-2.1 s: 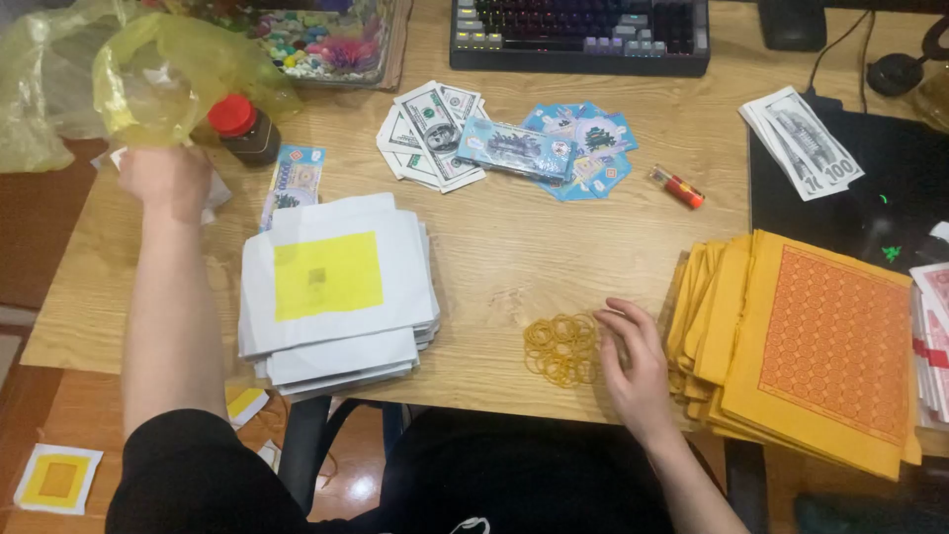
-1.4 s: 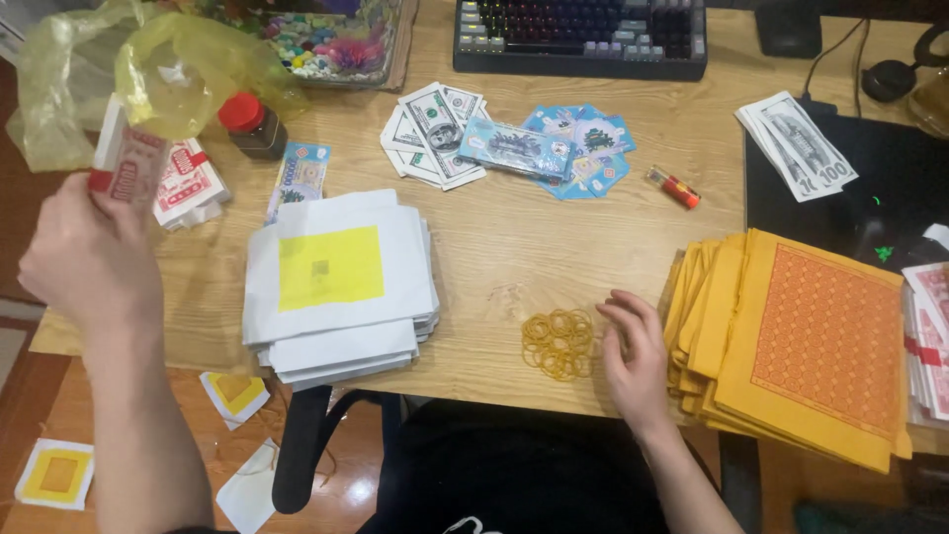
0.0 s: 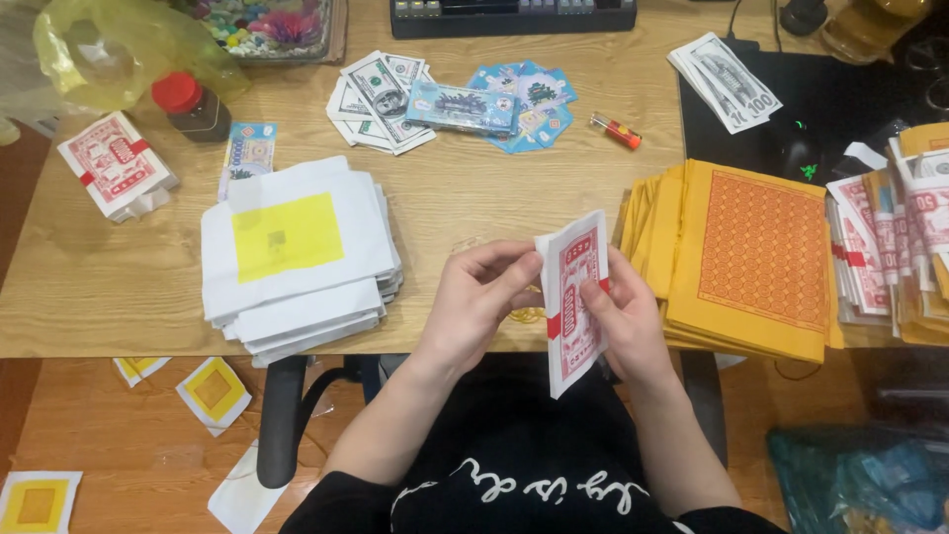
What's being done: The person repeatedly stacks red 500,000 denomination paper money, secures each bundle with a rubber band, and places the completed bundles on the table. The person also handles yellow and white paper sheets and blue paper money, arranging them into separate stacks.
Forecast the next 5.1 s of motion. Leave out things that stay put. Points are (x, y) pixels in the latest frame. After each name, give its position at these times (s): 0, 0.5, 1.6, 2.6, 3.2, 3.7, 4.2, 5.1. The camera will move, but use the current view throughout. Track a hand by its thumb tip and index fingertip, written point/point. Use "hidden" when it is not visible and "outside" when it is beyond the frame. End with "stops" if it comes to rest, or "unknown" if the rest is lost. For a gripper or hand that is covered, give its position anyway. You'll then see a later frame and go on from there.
stack of red 500,000 paper money: (575, 303) (571, 293) (591, 252) (512, 299) (36, 287) (105, 329) (174, 339) (429, 279)
red 500,000 paper note: hidden hidden hidden (618, 256) (138, 286) stops
red-orange lighter: (615, 131) (615, 131) (615, 131) (615, 131) (615, 131) (615, 131) (611, 141) (598, 218)
left hand: (543, 258)/(549, 245) (552, 290)/(548, 253) (574, 284)/(592, 252) (517, 273)/(519, 267) (22, 280)/(28, 283) (104, 283)/(107, 272) (154, 305)/(155, 299) (388, 262)/(476, 221)
right hand: (583, 280)/(588, 234) (580, 283)/(595, 231) (570, 288)/(591, 256) (621, 278)/(643, 244) (636, 288)/(623, 252) (668, 100)/(660, 96) (610, 139)/(608, 140) (614, 191)/(608, 187)

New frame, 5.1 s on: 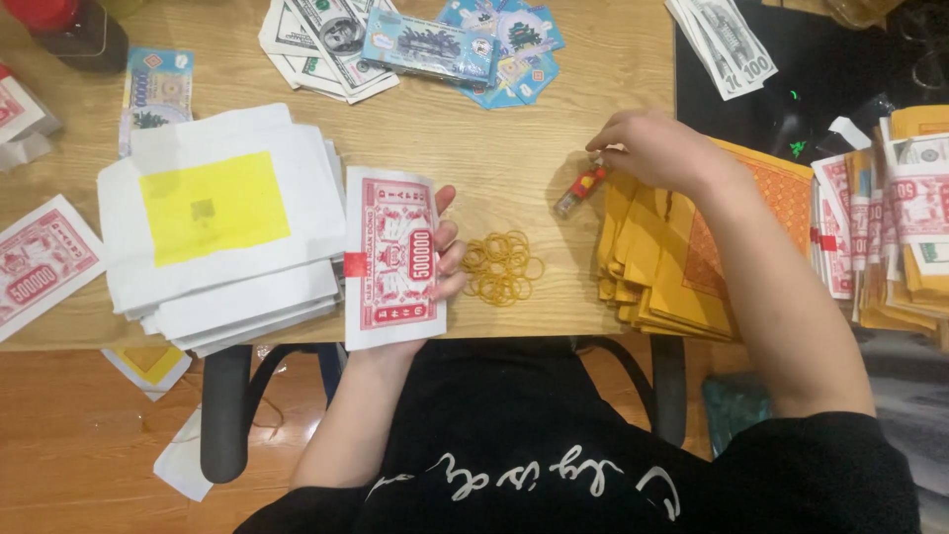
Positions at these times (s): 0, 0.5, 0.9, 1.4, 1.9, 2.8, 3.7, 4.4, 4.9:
stack of red 500,000 paper money: (394, 258) (424, 261) (434, 261) (470, 256) (503, 229) (496, 239) (494, 257) stops
red-orange lighter: (581, 187) (564, 185) (577, 167) (650, 167) (574, 227) (521, 228) (493, 246) (474, 309) (505, 277)
left hand: (346, 240)/(449, 190) (376, 252)/(455, 203) (389, 242)/(464, 206) (430, 221)/(499, 202) (467, 195)/(535, 173) (489, 190)/(536, 161) (465, 203)/(520, 188) (439, 221)/(523, 221) (422, 207)/(513, 201)
right hand: (602, 159)/(594, 152) (577, 198)/(578, 182) (578, 176)/(564, 160) (663, 143)/(648, 134) (578, 274)/(567, 260) (513, 253)/(523, 220) (492, 277)/(500, 232) (489, 303)/(479, 293) (518, 288)/(509, 264)

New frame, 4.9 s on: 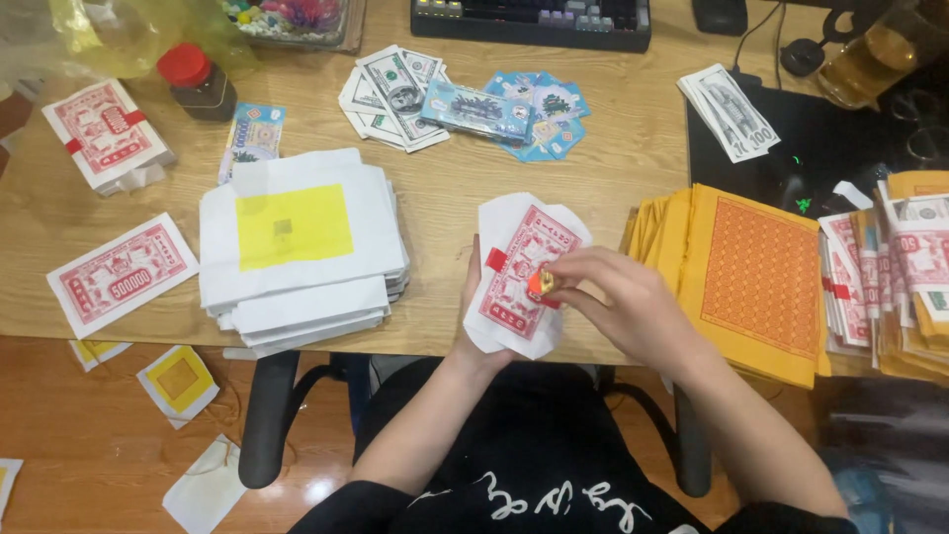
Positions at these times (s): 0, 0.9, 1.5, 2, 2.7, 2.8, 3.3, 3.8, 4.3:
stack of red 500,000 paper money: (526, 274) (518, 269) (508, 267) (505, 259) (490, 259) (488, 266) (504, 263) (532, 223) (463, 194)
red-orange lighter: (543, 283) (498, 281) (513, 266) (504, 271) (503, 261) (497, 272) (503, 263) (517, 245) (555, 265)
left hand: (471, 225)/(550, 224) (473, 242)/(539, 238) (463, 238)/(542, 234) (443, 231)/(536, 220) (447, 246)/(526, 223) (444, 250)/(523, 225) (460, 257)/(495, 238) (504, 266)/(506, 244) (443, 228)/(421, 206)
right hand: (554, 294)/(548, 270) (508, 308)/(499, 267) (515, 298)/(523, 269) (505, 295)/(514, 273) (504, 284)/(513, 262) (517, 277)/(513, 264) (491, 298)/(502, 262) (517, 259)/(530, 234) (551, 275)/(565, 234)

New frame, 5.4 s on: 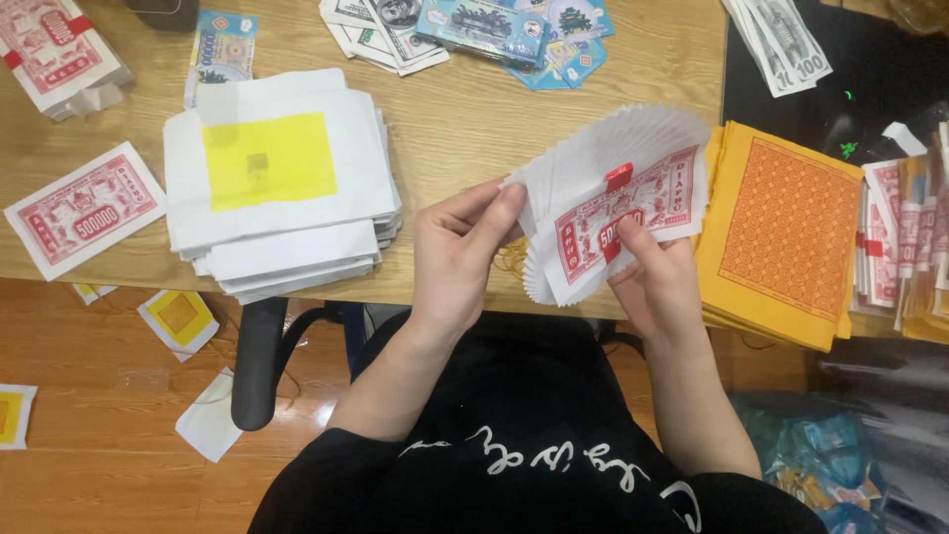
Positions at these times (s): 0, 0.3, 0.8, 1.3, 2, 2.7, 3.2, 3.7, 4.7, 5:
stack of red 500,000 paper money: (615, 203) (611, 205) (611, 208) (607, 213) (604, 213) (606, 219) (605, 293) (553, 207) (517, 211) (517, 211)
thin stack of red paper money: hidden hidden hidden hidden hidden hidden (592, 248) (718, 126) (514, 84) (515, 58)
left hand: (521, 190)/(527, 168) (525, 189)/(526, 165) (528, 188)/(540, 176) (525, 197)/(534, 182) (524, 214)/(513, 158) (579, 275)/(571, 221) (556, 297)/(584, 274) (524, 227)/(517, 214) (478, 99)/(479, 58) (472, 82)/(470, 57)
right hand: (627, 215)/(637, 170) (622, 218)/(632, 171) (618, 220)/(628, 174) (616, 224)/(619, 180) (614, 226)/(620, 181) (614, 231)/(623, 191) (648, 277)/(612, 209) (713, 142)/(721, 123) (538, 98)/(531, 67) (551, 55)/(549, 40)

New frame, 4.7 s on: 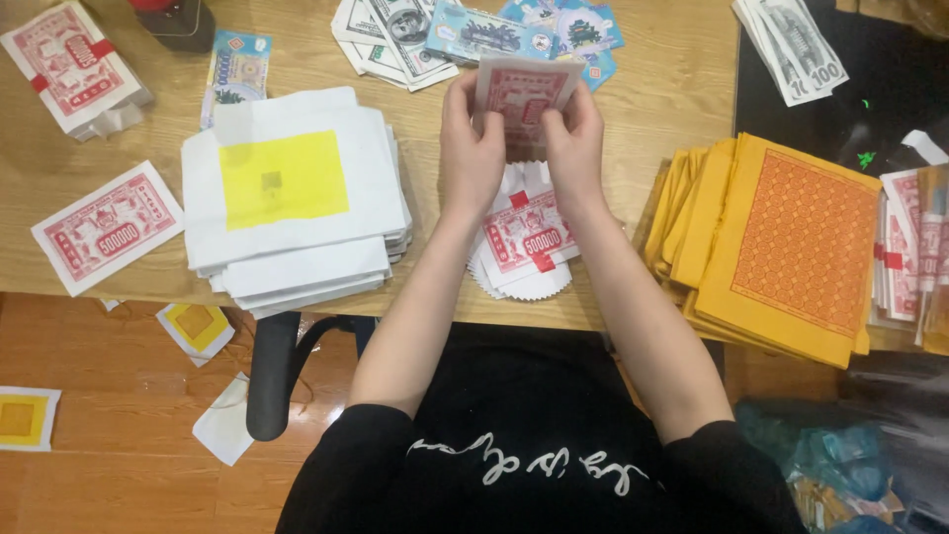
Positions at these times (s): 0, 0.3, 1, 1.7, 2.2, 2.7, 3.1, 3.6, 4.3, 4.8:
thin stack of red paper money: (525, 104) (531, 79) (664, 96) stops
thin stack of red paper money with red band: hidden hidden hidden hidden hidden hidden hidden (547, 202) (501, 106) (472, 93)
left hand: (488, 118)/(489, 78) (482, 102)/(480, 78) (549, 257)/(544, 252) (541, 257)/(537, 258) (537, 258)/(540, 258) (539, 255)/(534, 258) (538, 256)/(533, 261) (532, 221)/(511, 171) (461, 114)/(470, 96) (457, 103)/(462, 98)
right hand: (548, 115)/(541, 85) (561, 74)/(559, 59) (686, 57)/(679, 56) (596, 179)/(561, 162) (580, 169)/(562, 183) (555, 181)/(540, 162) (549, 178)/(543, 172) (589, 194)/(568, 137) (529, 109)/(524, 71) (520, 114)/(515, 89)

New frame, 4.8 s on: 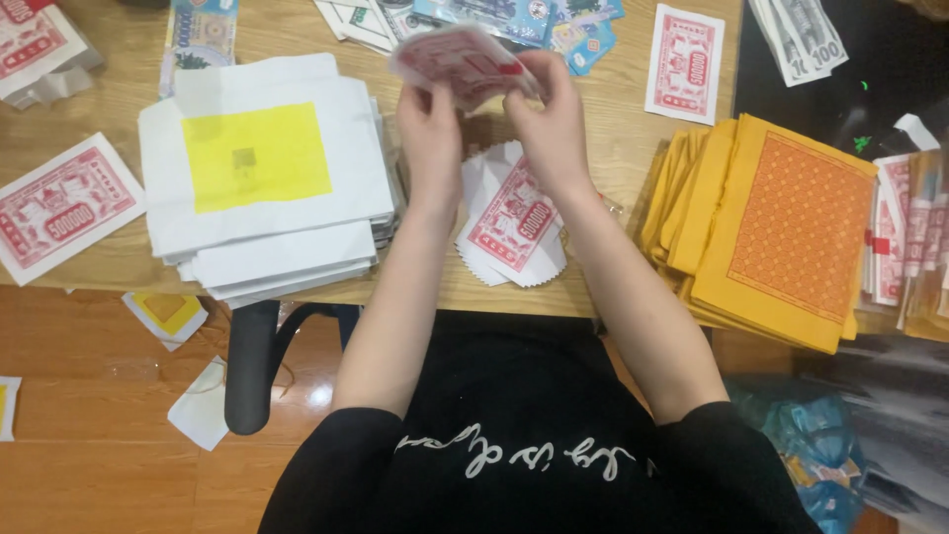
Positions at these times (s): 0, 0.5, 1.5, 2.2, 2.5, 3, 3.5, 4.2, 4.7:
thin stack of red paper money with red band: (466, 68) (735, 42) (687, 65) (670, 54) (677, 47) stops
left hand: (448, 79)/(452, 73) (494, 83)/(493, 65) (491, 95)/(493, 78) (540, 254)/(540, 242) (524, 257)/(526, 269) stops
right hand: (515, 93)/(510, 65) (773, 29)/(803, 7) (718, 50)/(739, 35) (644, 71)/(639, 55) (562, 150)/(522, 133) (544, 145)/(498, 141) (554, 141)/(505, 140) (492, 128)/(496, 154) (501, 158)/(506, 158)

